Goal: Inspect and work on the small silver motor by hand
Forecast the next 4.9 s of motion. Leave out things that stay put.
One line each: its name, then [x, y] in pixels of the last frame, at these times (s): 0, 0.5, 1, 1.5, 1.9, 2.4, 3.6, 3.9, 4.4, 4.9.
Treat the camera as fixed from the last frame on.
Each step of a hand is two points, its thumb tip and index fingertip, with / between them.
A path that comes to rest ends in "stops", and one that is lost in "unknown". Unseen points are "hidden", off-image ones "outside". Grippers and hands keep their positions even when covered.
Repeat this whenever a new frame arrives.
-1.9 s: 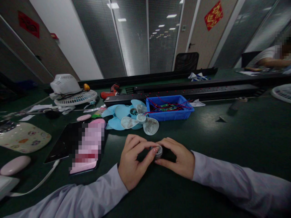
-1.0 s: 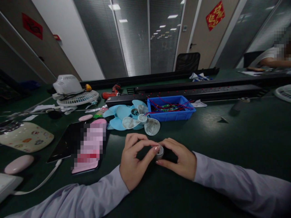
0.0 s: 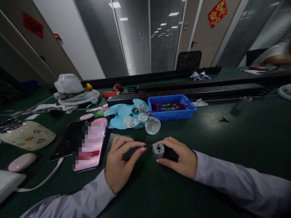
tiny metal nut: [143, 148] hidden hidden hidden hidden [135, 160] stops
left hand: [141, 148]/[143, 145] [156, 148]/[161, 144] [153, 147]/[164, 140] [157, 148]/[160, 146] [146, 145]/[150, 142] [134, 166]/[136, 157] [152, 146]/[161, 142] [153, 148]/[162, 141] [149, 142]/[153, 139] [137, 164]/[138, 153]

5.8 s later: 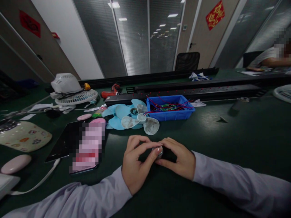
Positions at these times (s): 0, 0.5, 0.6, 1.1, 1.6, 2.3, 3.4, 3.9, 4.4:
left hand: [157, 148]/[161, 144] [155, 148]/[160, 144] [155, 148]/[161, 144] [153, 148]/[162, 141] [154, 149]/[159, 146] [155, 148]/[158, 146] [138, 154]/[141, 150] [154, 147]/[159, 144] [153, 149]/[160, 144]

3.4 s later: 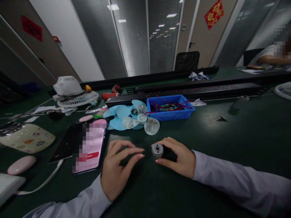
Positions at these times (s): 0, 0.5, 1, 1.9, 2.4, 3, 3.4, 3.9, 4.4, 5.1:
left hand: [138, 154]/[142, 150] [154, 147]/[159, 144] [153, 149]/[160, 143] [132, 166]/[133, 161] [137, 154]/[139, 151] [154, 146]/[160, 144] [151, 148]/[161, 142] [151, 147]/[162, 141] [154, 148]/[157, 145] [130, 168]/[131, 162]

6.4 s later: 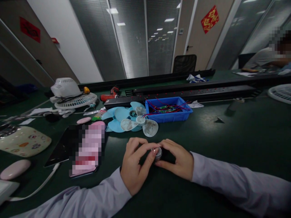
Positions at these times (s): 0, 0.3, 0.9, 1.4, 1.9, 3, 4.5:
left hand: [152, 151]/[159, 146] [149, 150]/[159, 144] [151, 150]/[160, 143] [151, 152]/[159, 144] [149, 144]/[151, 141] [141, 153]/[144, 147] [149, 151]/[156, 146]

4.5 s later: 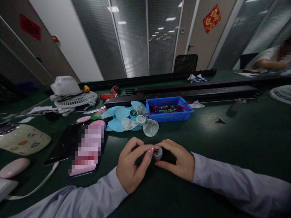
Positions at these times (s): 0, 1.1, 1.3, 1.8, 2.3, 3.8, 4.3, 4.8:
left hand: [149, 151]/[156, 147] [155, 148]/[159, 148] [155, 148]/[158, 145] [155, 146]/[157, 145] [130, 176]/[132, 168] [151, 155]/[154, 143] stops

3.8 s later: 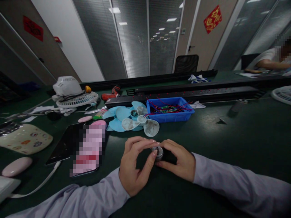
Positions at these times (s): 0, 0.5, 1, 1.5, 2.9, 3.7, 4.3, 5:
left hand: [152, 155]/[155, 143] [150, 153]/[154, 143] [151, 153]/[154, 144] [148, 159]/[157, 149] [147, 153]/[152, 152] [154, 151]/[150, 143] [133, 165]/[125, 156] [143, 155]/[138, 147]

